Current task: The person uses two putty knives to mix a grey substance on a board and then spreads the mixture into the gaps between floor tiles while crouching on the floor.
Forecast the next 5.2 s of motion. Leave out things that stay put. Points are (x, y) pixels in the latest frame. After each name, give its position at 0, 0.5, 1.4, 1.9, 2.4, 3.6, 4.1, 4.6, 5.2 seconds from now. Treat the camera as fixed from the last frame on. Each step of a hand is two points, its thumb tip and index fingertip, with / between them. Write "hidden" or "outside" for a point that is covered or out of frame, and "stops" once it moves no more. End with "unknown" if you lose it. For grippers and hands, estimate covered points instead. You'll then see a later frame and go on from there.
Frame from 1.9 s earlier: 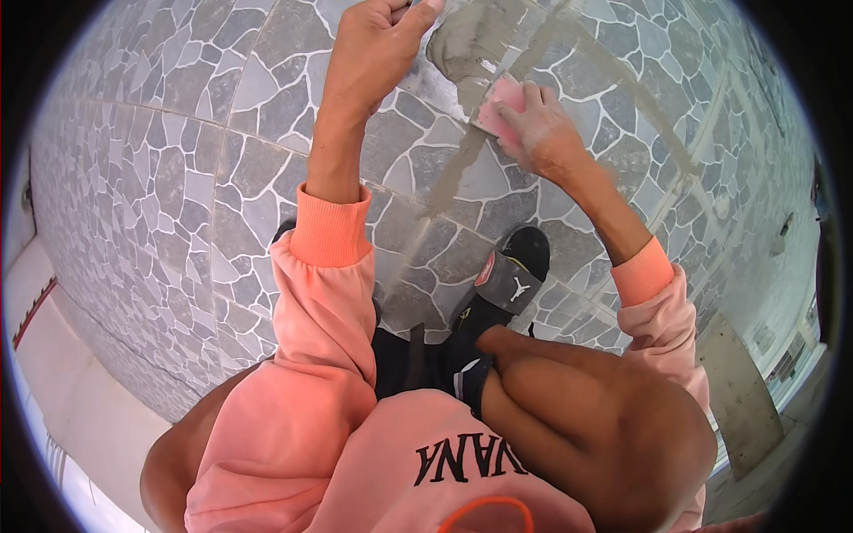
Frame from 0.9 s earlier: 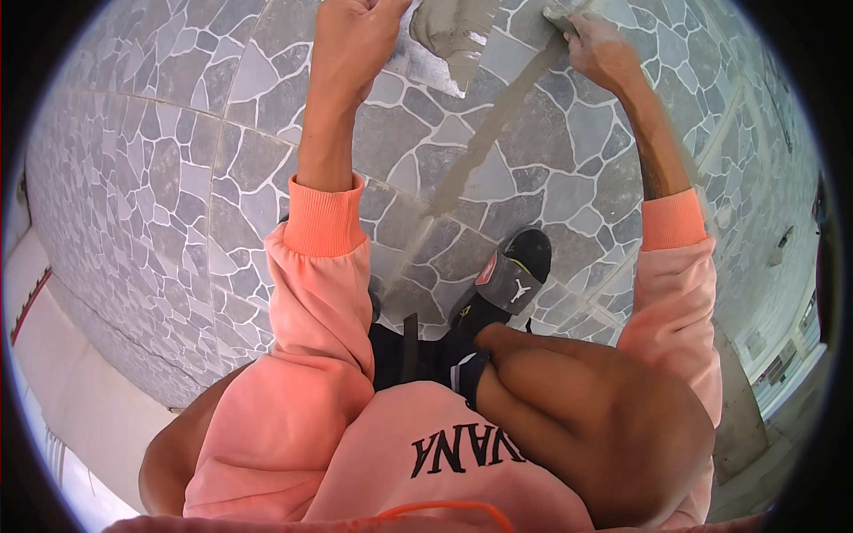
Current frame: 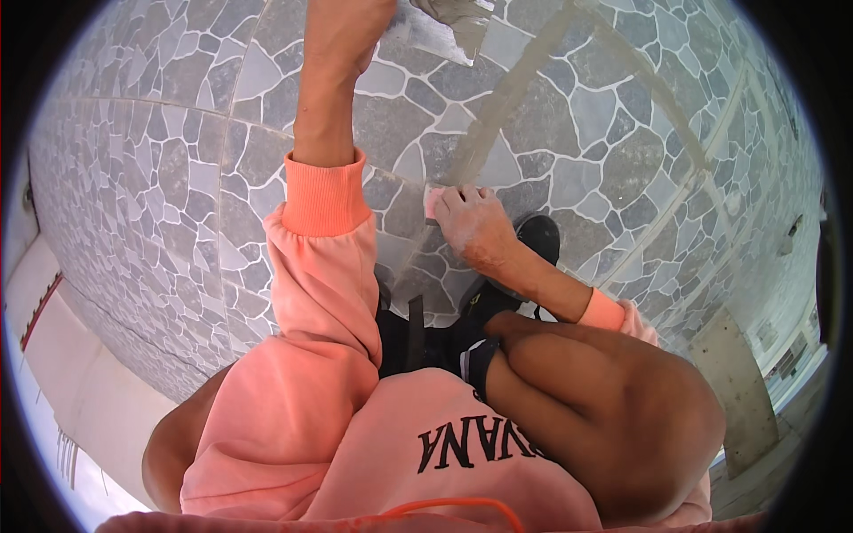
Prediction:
wide metal putty knife: (443, 19) (407, 26) (431, 37) (421, 34) (428, 33) (502, 40) (518, 37) (505, 25) (494, 17)
pink plastic scraper: (436, 204) (481, 190) (479, 129) (499, 133) (519, 73) (605, 74) (607, 82) (632, 68) (620, 88)
left hand: outside outside/(371, 6) outside/(399, 5) outside outside (470, 9)/(483, 7) (485, 0)/outside outside outside
right hand: (454, 223)/(447, 205) (490, 193)/(484, 190) (487, 159)/(486, 138) (510, 150)/(513, 132) (531, 95)/(526, 78) (590, 104)/(606, 44) (620, 107)/(612, 66) (648, 95)/(638, 57) (626, 117)/(627, 87)

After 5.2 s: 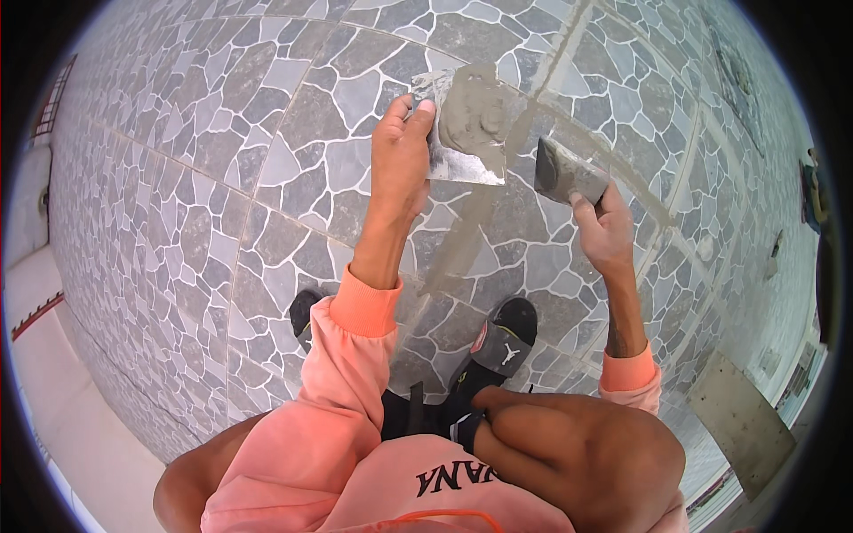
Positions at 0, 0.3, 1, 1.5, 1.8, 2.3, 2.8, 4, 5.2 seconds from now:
wide metal putty knife: (465, 129) (475, 126) (478, 79) (559, 116) (563, 132) (563, 144) (553, 148) (517, 146) (537, 102)
pink plastic scraper: (569, 173) (565, 175) (571, 174) (562, 166) (576, 166) (593, 165) (594, 165) (570, 163) (629, 201)
left hand: (428, 104)/(424, 94) (440, 109)/(450, 101) (454, 93)/(441, 83) (511, 146)/(515, 123) (512, 161)/(544, 135) (510, 164)/(567, 136) (500, 161)/(552, 141) (496, 127)/(507, 105) (526, 68)/(531, 63)
right hand: (575, 197)/(575, 171) (556, 198)/(566, 152) (600, 193)/(583, 169) (594, 175)/(578, 160) (610, 172)/(589, 153) (620, 167)/(596, 145) (625, 170)/(598, 144) (585, 193)/(580, 152) (644, 227)/(638, 193)

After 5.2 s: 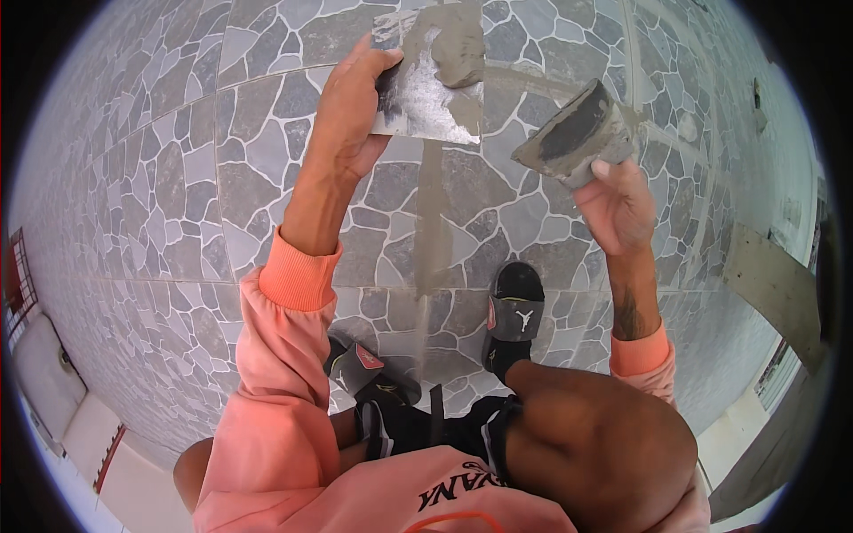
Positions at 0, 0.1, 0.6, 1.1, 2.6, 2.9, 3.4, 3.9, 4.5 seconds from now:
wide metal putty knife: (429, 77) (442, 62) (617, 195) (599, 272) (393, 281) (414, 287) (450, 304) (452, 309) (398, 308)
pink plastic scraper: (578, 137) (591, 151) (674, 335) (597, 361) (447, 370) (514, 353) (517, 352) (509, 342) (593, 322)
left hand: (394, 52)/(404, 36) (408, 27)/(419, 20) (611, 154)/(612, 160) (605, 239)/(606, 240) (388, 274)/(390, 231) (414, 277)/(417, 238) (446, 290)/(456, 257) (452, 293)/(467, 264) (388, 294)/(388, 255)
right hand: (606, 163)/(586, 122) (622, 178)/(601, 136) (648, 349)/(677, 331) (598, 383)/(615, 378) (458, 393)/(442, 357) (499, 382)/(516, 338) (512, 381)/(524, 350) (512, 367)/(513, 342) (596, 334)/(589, 317)

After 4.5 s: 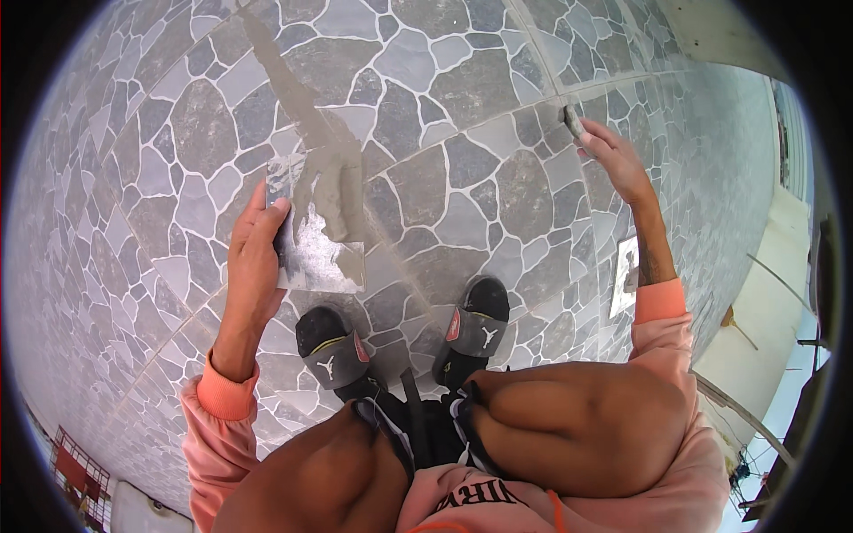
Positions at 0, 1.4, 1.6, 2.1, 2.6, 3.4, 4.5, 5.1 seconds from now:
wide metal putty knife: (317, 220) (325, 209) (317, 212) (300, 203) (308, 191) (326, 196) (284, 189) (291, 186)
pink plastic scraper: (574, 125) (507, 127) (498, 134) (461, 160) (421, 160) (390, 175) (387, 178) (447, 159)
left hand: (281, 202)/(280, 176) (282, 193)/(280, 176) (277, 192)/(276, 172) (261, 182)/(262, 161) (264, 178)/(263, 157) (290, 176)/(297, 153) (242, 175)/(253, 153) (246, 172)/(249, 151)
right hand: (586, 132)/(568, 126) (497, 145)/(512, 121) (485, 156)/(499, 131) (451, 177)/(469, 151) (409, 186)/(426, 154) (426, 213)/(394, 158) (377, 210)/(401, 178) (432, 184)/(456, 156)

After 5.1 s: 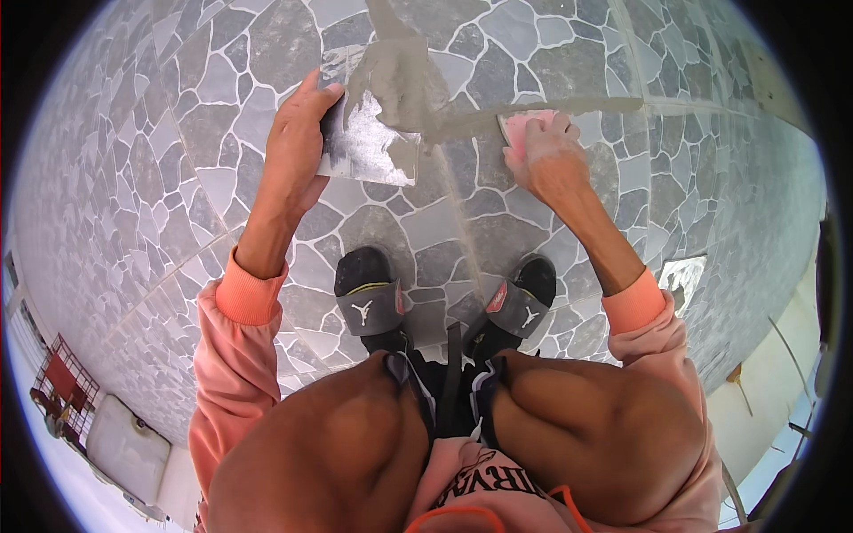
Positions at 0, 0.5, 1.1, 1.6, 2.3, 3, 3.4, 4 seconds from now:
wide metal putty knife: (372, 115) (359, 118) (344, 124) (348, 106) (344, 106) (361, 116) (375, 108) outside
pink plastic scraper: (525, 131) (458, 133) (653, 110) (613, 101) (446, 143) (651, 138) (658, 144) (642, 179)
left hand: (330, 88)/(330, 73) (327, 91)/(333, 74) (307, 93)/(301, 85) (316, 75)/(311, 70) (304, 81)/(303, 61) (336, 83)/(328, 71) (350, 68)/(337, 66) unknown
right hand: (506, 151)/(533, 130) (454, 166)/(474, 136) (653, 106)/(664, 114) (610, 101)/(624, 110) (461, 142)/(459, 137) (650, 151)/(657, 148) (653, 157)/(657, 153) (631, 202)/(636, 192)

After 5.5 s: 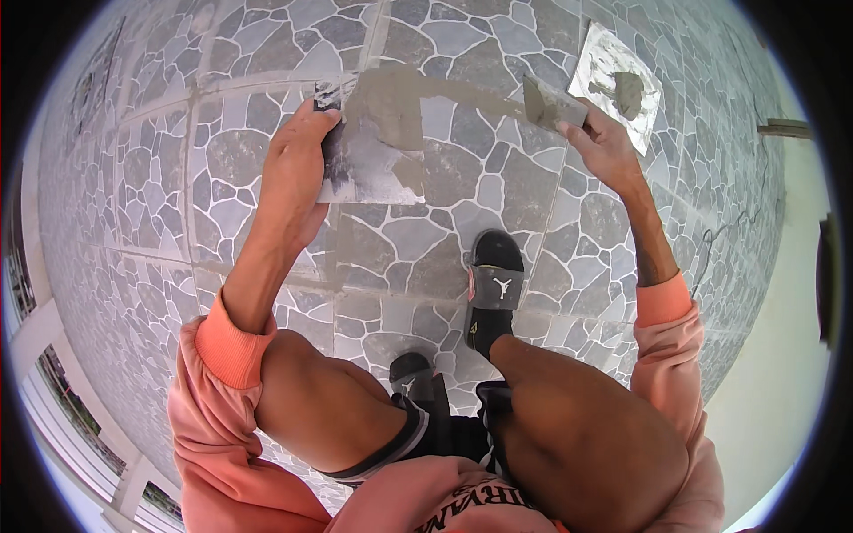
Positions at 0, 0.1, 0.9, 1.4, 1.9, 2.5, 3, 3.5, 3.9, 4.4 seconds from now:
wide metal putty knife: (372, 139) (371, 145) (382, 152) (368, 151) (363, 153) (310, 156) (229, 191) (239, 179) (325, 91) (274, 221)
pink plastic scraper: (552, 107) (542, 106) (558, 113) (543, 117) (575, 133) (564, 122) (386, 68) (436, 118) (604, 218) (594, 243)
left hand: (329, 114)/(349, 101) (333, 118)/(353, 107) (347, 116)/(369, 101) (334, 113)/(356, 101) (328, 115)/(351, 105) (261, 129)/(275, 113) (174, 190)/(190, 165) (193, 173)/(211, 149) (255, 74)/(273, 70) (222, 220)/(240, 197)
right hand: (567, 129)/(562, 117) (563, 128)/(545, 101) (576, 131)/(566, 116) (559, 137)/(552, 126) (584, 149)/(582, 138) (556, 123)/(568, 128) (375, 85)/(393, 82) (456, 121)/(441, 106) (626, 235)/(600, 200) (638, 231)/(588, 219)

